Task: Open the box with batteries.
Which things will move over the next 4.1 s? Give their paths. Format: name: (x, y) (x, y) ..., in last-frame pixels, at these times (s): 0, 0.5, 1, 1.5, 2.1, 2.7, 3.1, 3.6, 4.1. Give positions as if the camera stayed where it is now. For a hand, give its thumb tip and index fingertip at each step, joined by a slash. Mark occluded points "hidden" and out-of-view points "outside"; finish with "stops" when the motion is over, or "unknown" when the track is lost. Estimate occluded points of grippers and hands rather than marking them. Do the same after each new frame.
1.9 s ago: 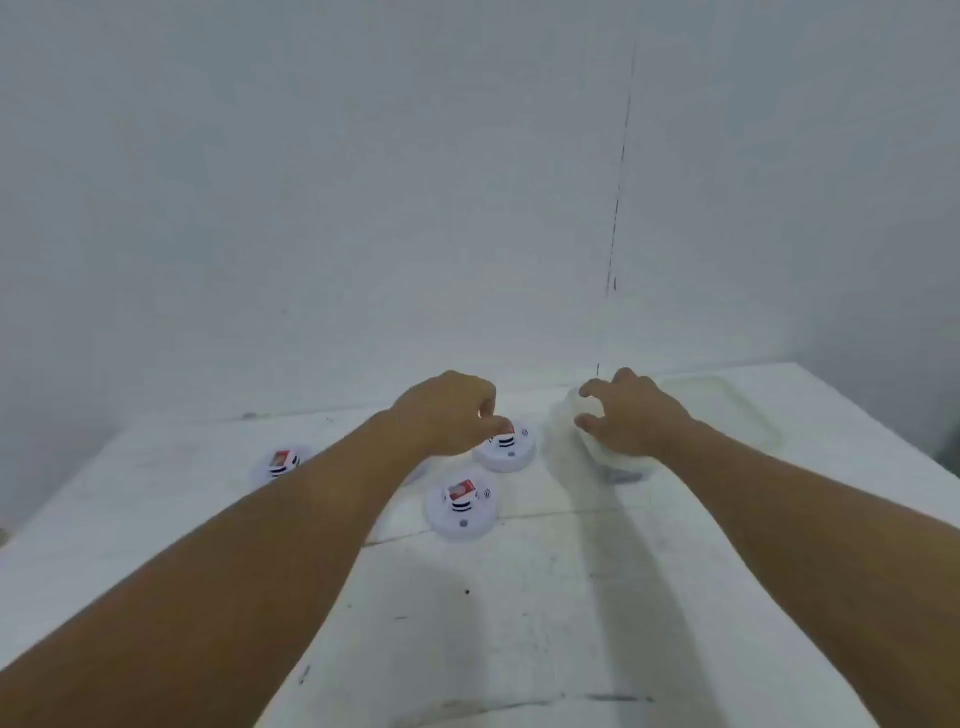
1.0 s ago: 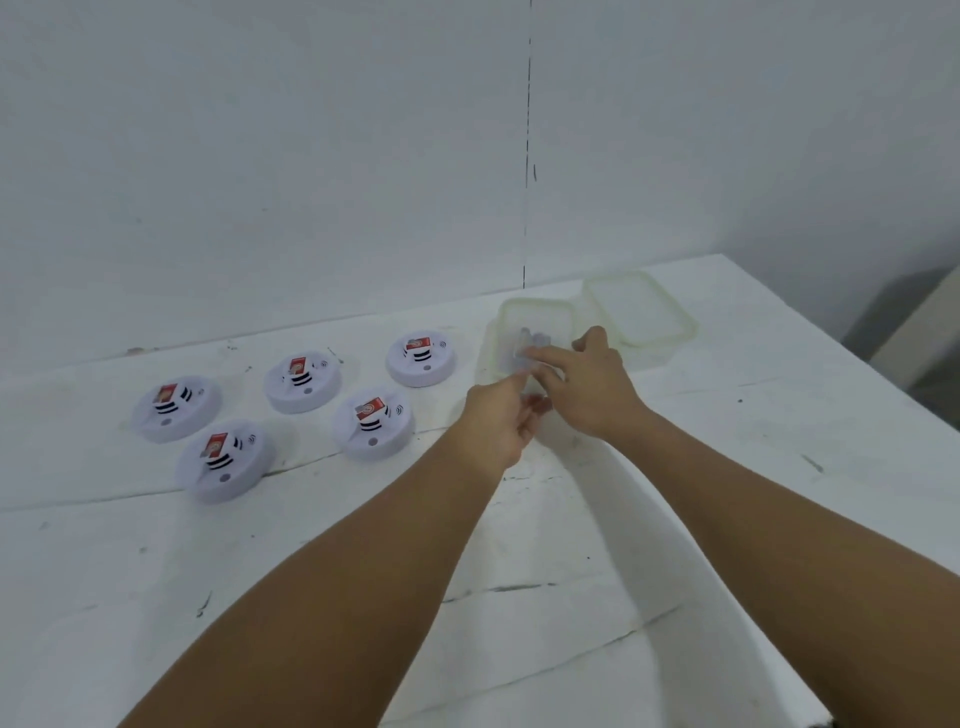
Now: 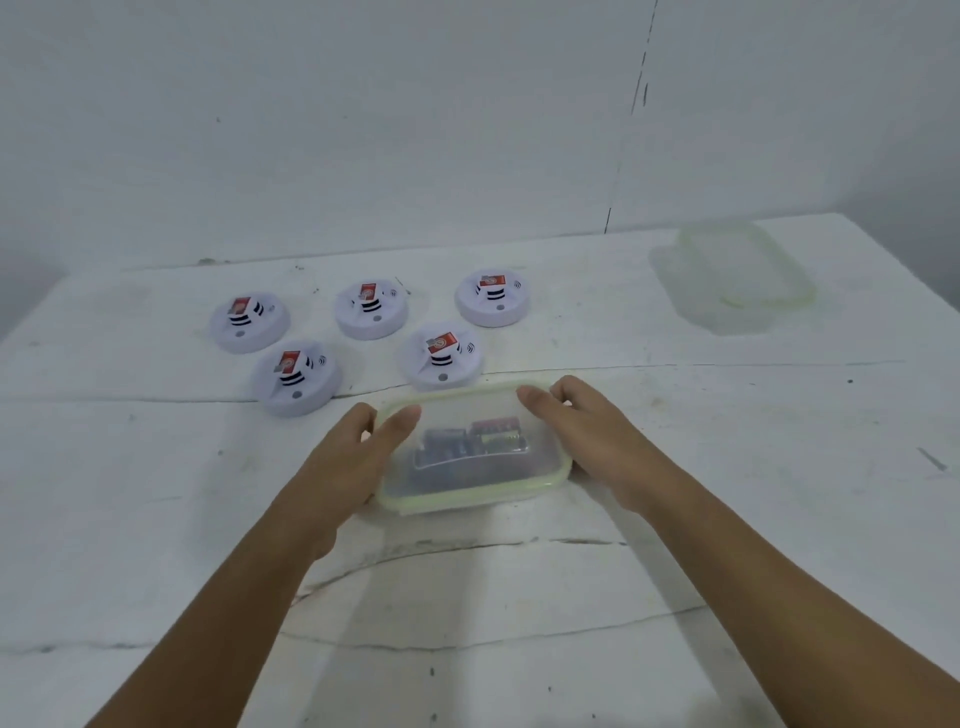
clear plastic box of batteries: (471, 456) (468, 452) (467, 451) (467, 454) (463, 459) (412, 481) stops
green-rimmed battery box lid: (471, 443) (468, 442) (467, 441) (467, 441) (463, 448) (411, 468) stops
left hand: (409, 399)/(382, 444) (407, 395)/(391, 446) (410, 400)/(356, 441) (408, 398)/(372, 438) (398, 472)/(417, 519) (380, 418)/(371, 458) (397, 433)/(398, 451) (389, 432)/(371, 450) (390, 432)/(374, 452)
right hand: (525, 385)/(559, 415) (511, 378)/(541, 417) (514, 382)/(549, 419) (512, 387)/(562, 418) (480, 387)/(492, 412) (414, 417)/(444, 443) (414, 423)/(435, 447) (410, 424)/(436, 447) (402, 426)/(435, 451)

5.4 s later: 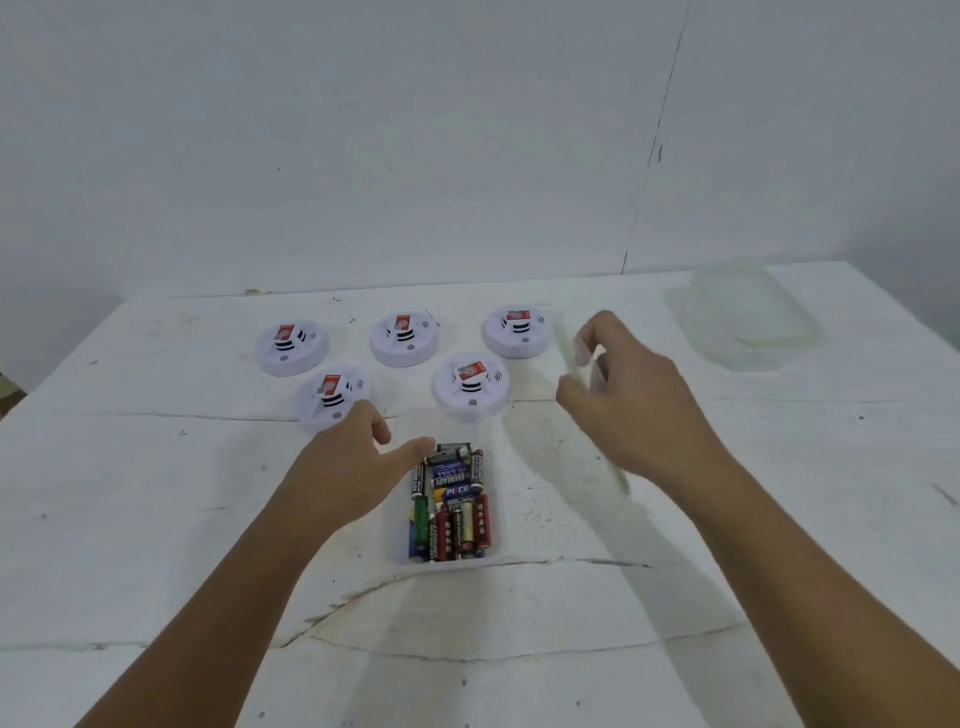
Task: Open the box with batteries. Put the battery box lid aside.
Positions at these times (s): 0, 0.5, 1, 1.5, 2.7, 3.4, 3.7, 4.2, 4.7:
clear plastic box of batteries: (449, 497) (446, 496) (523, 455) (569, 458) (631, 382) (628, 326) stops
green-rimmed battery box lid: (586, 390) (549, 468) (581, 480) (574, 483) (628, 400) (625, 341) stops
empty clear plastic box: (751, 315) (751, 315) (751, 315) (751, 315) (751, 315) (751, 315) (751, 315) (751, 315) (775, 319)
green-rimmed lid of the empty box: (756, 303) (756, 303) (756, 303) (756, 303) (756, 303) (756, 303) (756, 303) (756, 303) (779, 309)
left hand: (432, 433)/(385, 441) (399, 455)/(384, 474) (461, 419)/(451, 435) (528, 422)/(512, 442) (584, 398)/(587, 391) (603, 335)/(622, 342) (625, 318)/(604, 312) (765, 344)/(756, 372) (767, 335)/(748, 353)
right hand: (571, 380)/(585, 364) (529, 433)/(534, 442) (578, 438)/(576, 417) (592, 434)/(589, 419) (705, 363)/(664, 379) (682, 317)/(656, 335) (707, 337)/(698, 321) (790, 323)/(790, 303) (793, 335)/(797, 316)

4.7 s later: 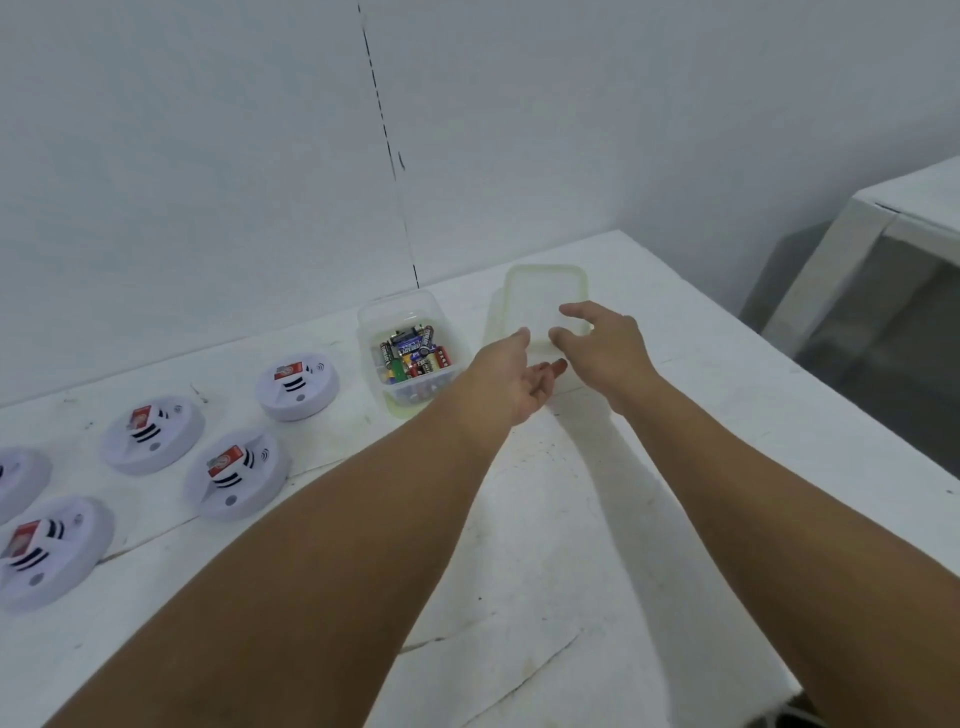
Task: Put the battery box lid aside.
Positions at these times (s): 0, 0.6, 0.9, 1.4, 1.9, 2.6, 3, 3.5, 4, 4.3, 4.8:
empty clear plastic box: (545, 312) (558, 390) (478, 457) (323, 556) (261, 582) (265, 579) (263, 581) (260, 582) (263, 588) (196, 672) (147, 653)
green-rimmed lid of the empty box: (545, 302) (556, 379) (477, 445) (318, 547) (254, 574) (259, 571) (256, 573) (253, 574) (256, 580) (187, 665) (137, 643)
left hand: (534, 333)/(531, 351) (514, 401)/(505, 406) (397, 455)/(389, 470) (213, 556)/(210, 576) (147, 569)/(141, 623) (148, 581)/(201, 581) (159, 574)/(138, 620) (155, 575)/(125, 624) (143, 672)/outside (52, 638)/(82, 677) (46, 633)/(104, 662)
right hand: (556, 328)/(561, 305) (574, 327)/(599, 316) (498, 378)/(529, 408) (348, 460)/(398, 479) (294, 483)/(330, 507) (288, 479)/(333, 509) (286, 481)/(331, 506) (286, 487)/(355, 499) (235, 518)/(254, 522) (174, 600)/(235, 586) (123, 577)/(198, 578)

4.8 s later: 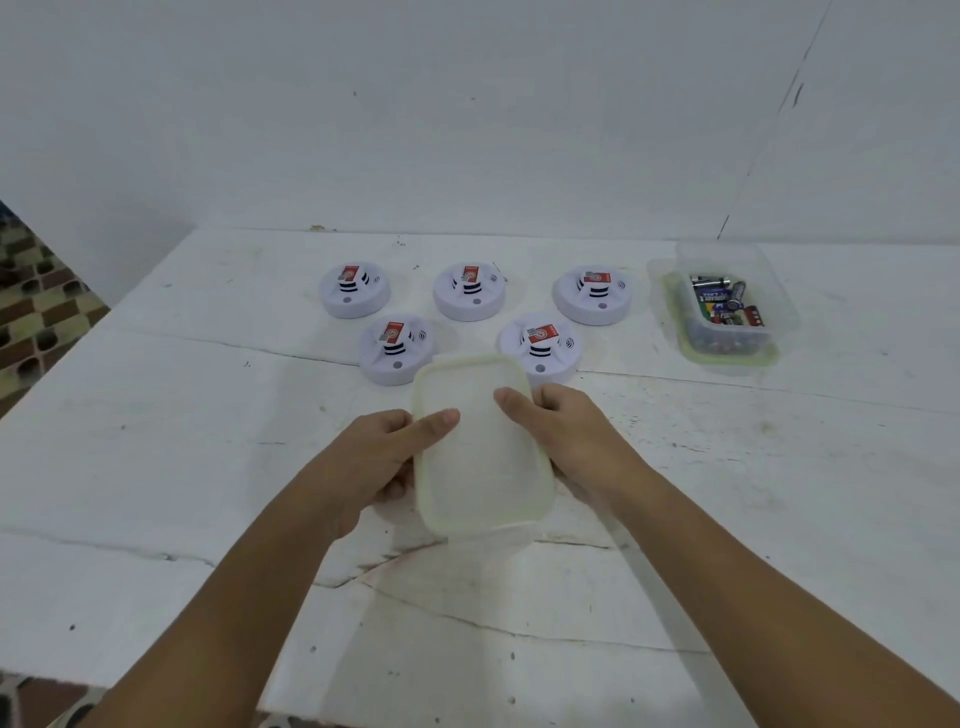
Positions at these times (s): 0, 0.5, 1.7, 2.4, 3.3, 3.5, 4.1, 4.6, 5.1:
empty clear plastic box: (480, 453) (479, 452) (460, 434) (460, 434) (625, 453) (630, 455) (642, 464) (834, 489) (938, 405)
green-rimmed lid of the empty box: (480, 443) (479, 441) (569, 362) (611, 459) (623, 469) (630, 472) (641, 482) (822, 505) (921, 420)
left hand: (459, 403)/(440, 445) (459, 404)/(412, 441) (413, 366)/(398, 406) (407, 402)/(397, 416) (585, 421)/(560, 418) (597, 427)/(565, 425) (572, 462)/(559, 466) (754, 480)/(746, 468) (844, 440)/(868, 423)
right hand: (493, 389)/(523, 417) (494, 388)/(499, 418) (592, 307)/(622, 322) (555, 434)/(564, 450) (662, 420)/(646, 400) (660, 421)/(647, 401) (690, 437)/(682, 431) (898, 486)/(886, 473) outside

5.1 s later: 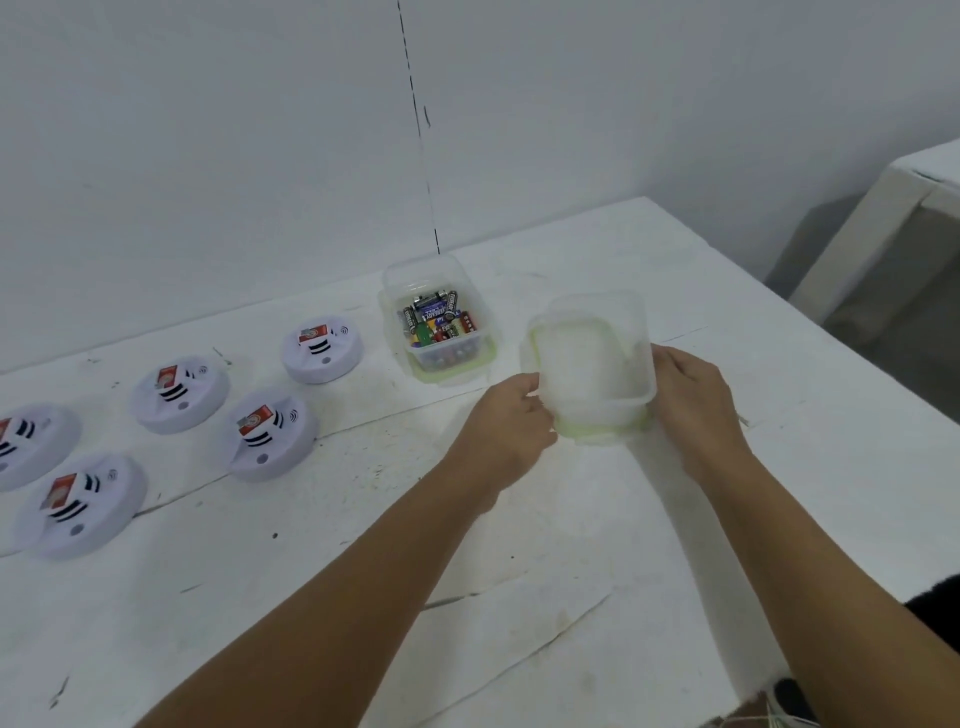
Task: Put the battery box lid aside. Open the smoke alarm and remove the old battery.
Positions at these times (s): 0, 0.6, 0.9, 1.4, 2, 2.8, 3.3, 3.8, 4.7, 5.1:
empty clear plastic box: (594, 360) (564, 291) (550, 279) (548, 282) (541, 288) stops
green-rimmed lid of the empty box: (590, 377) (563, 309) (551, 297) (547, 299) (540, 305) stops
round white smoke alarm: (264, 434) (264, 434) (264, 434) (264, 434) (264, 434) (189, 411) (101, 451) (125, 444) (125, 436) (140, 434)
white smoke alarm back plate: hidden hidden hidden hidden hidden hidden (58, 463) (85, 454) (88, 444) (108, 441)
left hand: (544, 417)/(560, 392) (567, 343)/(559, 323) (572, 329)/(555, 309) (569, 319)/(526, 305) (398, 403)/(402, 412) (175, 371)/(187, 344) (26, 377)/(100, 387) (83, 383)/(139, 388) (91, 378)/(140, 382) (111, 377)/(161, 376)
right hand: (653, 354)/(630, 374) (613, 275)/(596, 278) (597, 269)/(577, 271) (598, 268)/(591, 275) (453, 374)/(447, 378) (236, 403)/(242, 374) (97, 484)/(117, 392) (114, 477)/(126, 389) (91, 460)/(120, 384) (106, 455)/(129, 380)

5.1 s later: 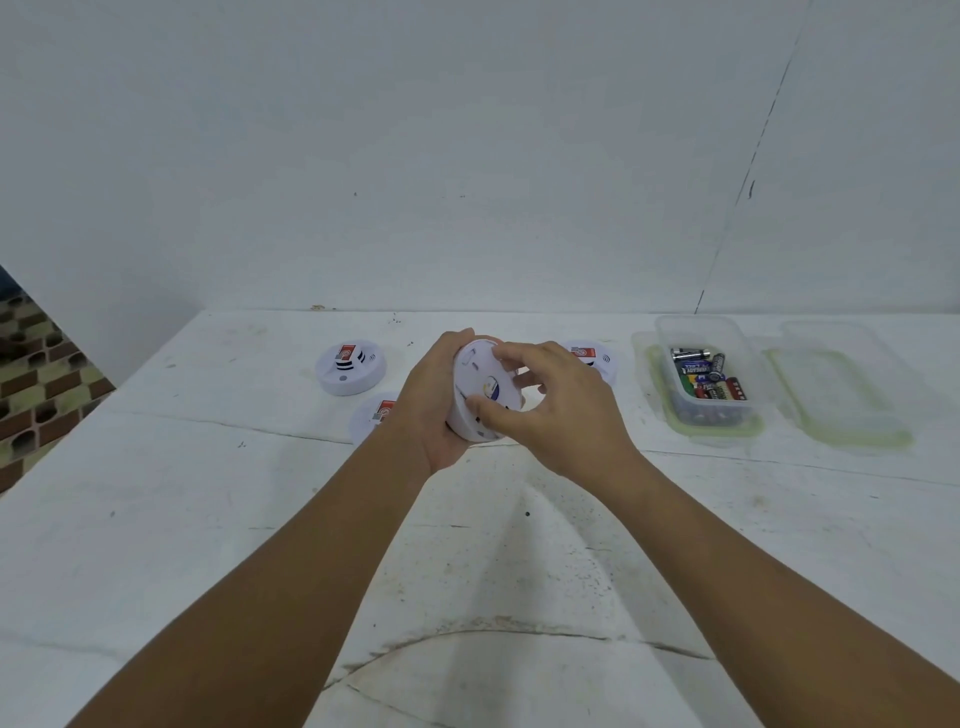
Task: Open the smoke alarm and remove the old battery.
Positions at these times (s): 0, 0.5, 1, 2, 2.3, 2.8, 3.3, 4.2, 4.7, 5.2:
round white smoke alarm: (483, 390) (485, 387) (483, 392) (452, 383) (469, 393) (475, 402) (481, 409) (462, 401) (470, 410) (502, 415)
white smoke alarm back plate: (489, 389) (491, 387) (488, 392) (531, 473) (533, 480) stops
blue and yellow battery: hidden hidden hidden (468, 391) (485, 401) (493, 408) (501, 411) (515, 411) (514, 418) (541, 420)
left hand: (479, 341)/(503, 351) (477, 335)/(506, 352) (478, 339)/(504, 358) (431, 333)/(463, 341) (450, 348)/(482, 348) (463, 359)/(491, 355) (474, 364)/(497, 365) (461, 353)/(482, 353) (474, 361)/(490, 370) (500, 367)/(522, 378)
right hand: (473, 398)/(492, 347) (472, 400)/(492, 347) (473, 418)/(489, 354) (520, 490)/(532, 450) (517, 397)/(520, 387) (503, 402)/(504, 394) (501, 407)/(512, 398) (477, 410)/(482, 387) (490, 406)/(496, 404) (530, 409)/(525, 407)

